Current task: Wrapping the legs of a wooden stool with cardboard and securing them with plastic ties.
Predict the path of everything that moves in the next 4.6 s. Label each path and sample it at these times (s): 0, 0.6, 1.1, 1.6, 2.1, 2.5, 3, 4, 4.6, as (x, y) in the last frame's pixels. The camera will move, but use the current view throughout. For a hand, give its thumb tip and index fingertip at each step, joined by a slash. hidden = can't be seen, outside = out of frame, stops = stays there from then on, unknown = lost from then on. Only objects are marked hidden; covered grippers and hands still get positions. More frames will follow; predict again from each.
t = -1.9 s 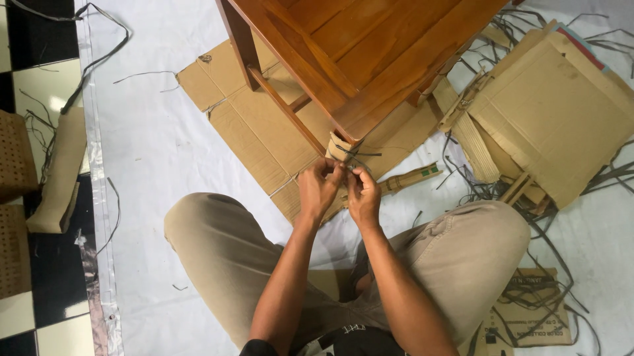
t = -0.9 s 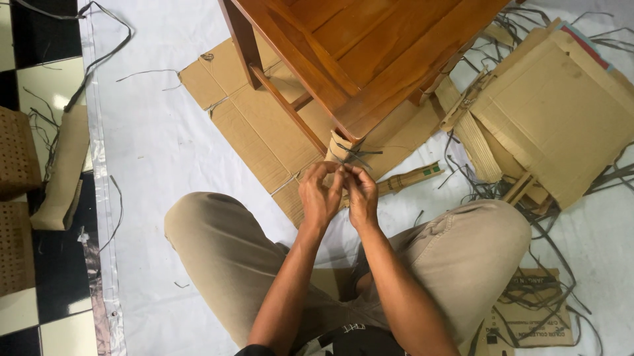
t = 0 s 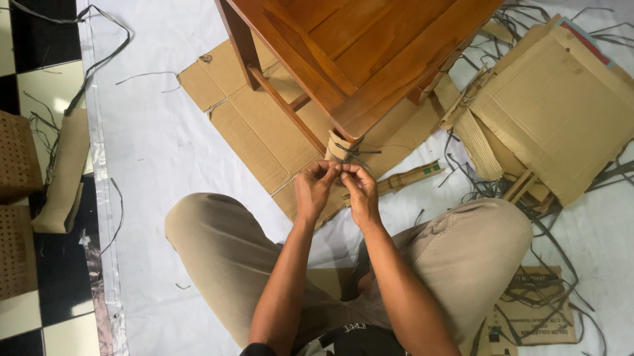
short black plastic tie: hidden hidden hidden hidden hidden hidden (431, 222) (377, 201) (376, 215)
left hand: (341, 169)/(340, 166) (334, 161)/(333, 163) (329, 162)/(331, 162) (318, 160)/(325, 163) (350, 195)/(350, 201) (370, 221)/(366, 222) (373, 236)/(370, 235) (379, 202)/(379, 207) (368, 198)/(369, 204)
right hand: (341, 174)/(340, 167) (349, 170)/(355, 166) outside/(588, 336) (486, 265)/(456, 263) (379, 221)/(385, 230) (394, 225)/(397, 223) (417, 227)/(422, 229) (384, 194)/(379, 190) (384, 225)/(381, 229)

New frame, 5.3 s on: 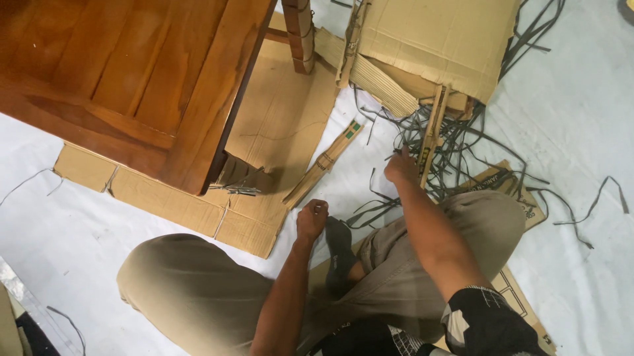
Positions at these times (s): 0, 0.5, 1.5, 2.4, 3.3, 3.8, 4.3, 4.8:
black plastic tie: (371, 129) (361, 141) (313, 175) (259, 151) (265, 173) (264, 181) (271, 183) (263, 179)
thin black plastic tie: hidden hidden (346, 192) (255, 198) (255, 198) hidden hidden hidden
left hand: (325, 207)/(325, 206) (322, 197)/(323, 195) (291, 177)/(299, 185) (218, 177)/(207, 171) (239, 191)/(241, 192) (256, 188)/(256, 187) (272, 192)/(268, 189) (268, 196)/(265, 190)
right hand: (393, 165)/(397, 162) (357, 158)/(351, 156) (324, 169)/(322, 169) (252, 138)/(249, 139) (271, 155)/(272, 156) (263, 180)/(267, 177) (263, 180)/(268, 178) (258, 187)/(260, 182)

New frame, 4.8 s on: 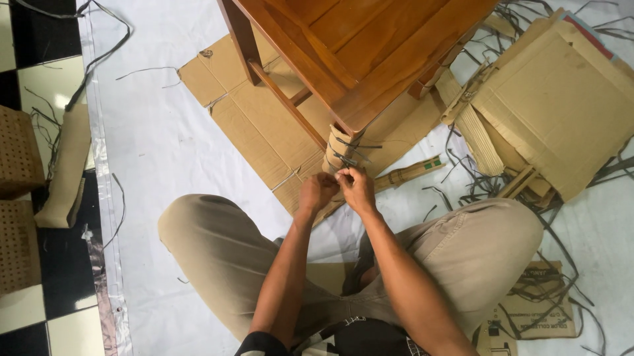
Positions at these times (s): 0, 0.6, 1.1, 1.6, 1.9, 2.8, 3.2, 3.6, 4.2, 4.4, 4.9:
left hand: (337, 190)/(335, 183) (328, 175)/(330, 170) (331, 167)/(332, 170) (333, 168)/(333, 168) (332, 174)/(330, 165) (325, 173)/(323, 176) (324, 172)/(323, 170) (327, 175)/(332, 171) (331, 179)/(334, 174) (332, 181)/(331, 177) (333, 170)/(332, 170)
right hand: (335, 177)/(338, 175) (336, 178)/(334, 173) (337, 173)/(336, 171) (337, 174)/(336, 170) (338, 175)/(334, 169) (344, 172)/(344, 170) (349, 171)/(348, 169) (346, 172)/(347, 169) (339, 176)/(336, 167) stops

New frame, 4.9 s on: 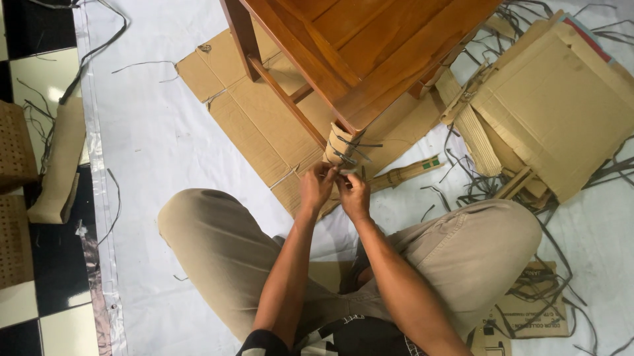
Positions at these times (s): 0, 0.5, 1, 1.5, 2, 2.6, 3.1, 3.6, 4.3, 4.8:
folded cardboard strip with green label: (394, 177) (394, 177) (394, 177) (394, 177) (394, 177) (394, 177) (394, 177) (400, 177) (414, 181) (414, 181)
thin black plastic tie: hidden hidden hidden hidden hidden (331, 186) (343, 188) (355, 196) (366, 199) (355, 194)
left hand: (334, 170)/(333, 170) (336, 168)/(336, 171) (336, 170)/(335, 173) (338, 173)/(334, 168) (330, 162)/(327, 161) (324, 160)/(320, 160) (331, 179)/(331, 181) (342, 207)/(347, 197) (357, 200)/(359, 203) (349, 197)/(349, 197)
right hand: (337, 177)/(337, 175) (339, 173)/(341, 171) (340, 175)/(337, 169) (339, 176)/(335, 171) (341, 172)/(344, 168) (361, 170)/(364, 169) (353, 200)/(350, 185) (366, 207)/(361, 201) (371, 194)/(371, 196) (362, 181)/(362, 183)

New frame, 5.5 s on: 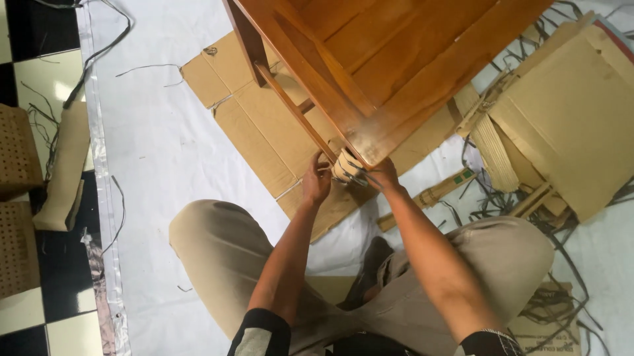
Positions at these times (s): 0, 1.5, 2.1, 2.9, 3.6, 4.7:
thin black plastic tie: (332, 170) (338, 190) (340, 192) (341, 196) (338, 193) (339, 190)
left hand: (329, 172)/(321, 151) (324, 189)/(322, 189) (338, 195)/(335, 196) (343, 205)/(343, 202) (337, 200)/(335, 197) (336, 189)/(336, 190)
right hand: (364, 168)/(365, 165) (348, 197)/(351, 194) (345, 193)/(347, 192) stops

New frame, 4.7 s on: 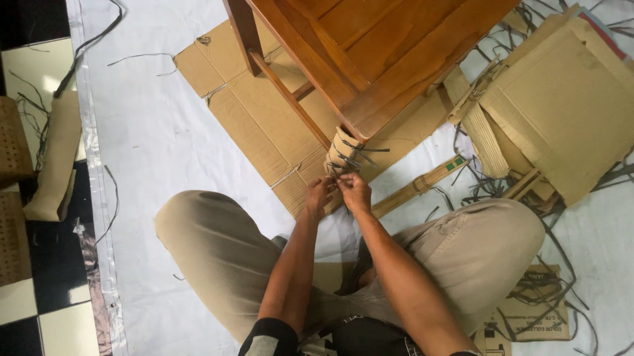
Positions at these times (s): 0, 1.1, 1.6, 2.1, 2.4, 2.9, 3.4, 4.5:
left hand: (330, 176)/(331, 178) (329, 184)/(329, 183) (326, 181)/(325, 181) (333, 181)/(333, 180) (337, 181)/(335, 180) (342, 186)/(342, 180) (341, 187)/(341, 183) (332, 179)/(332, 182)
right hand: (338, 182)/(339, 178) (342, 183)/(344, 180) (348, 178)/(355, 179) (350, 179)/(355, 179) (350, 179)/(354, 178) (336, 191)/(336, 187) (338, 178)/(341, 176) (339, 184)/(336, 179)

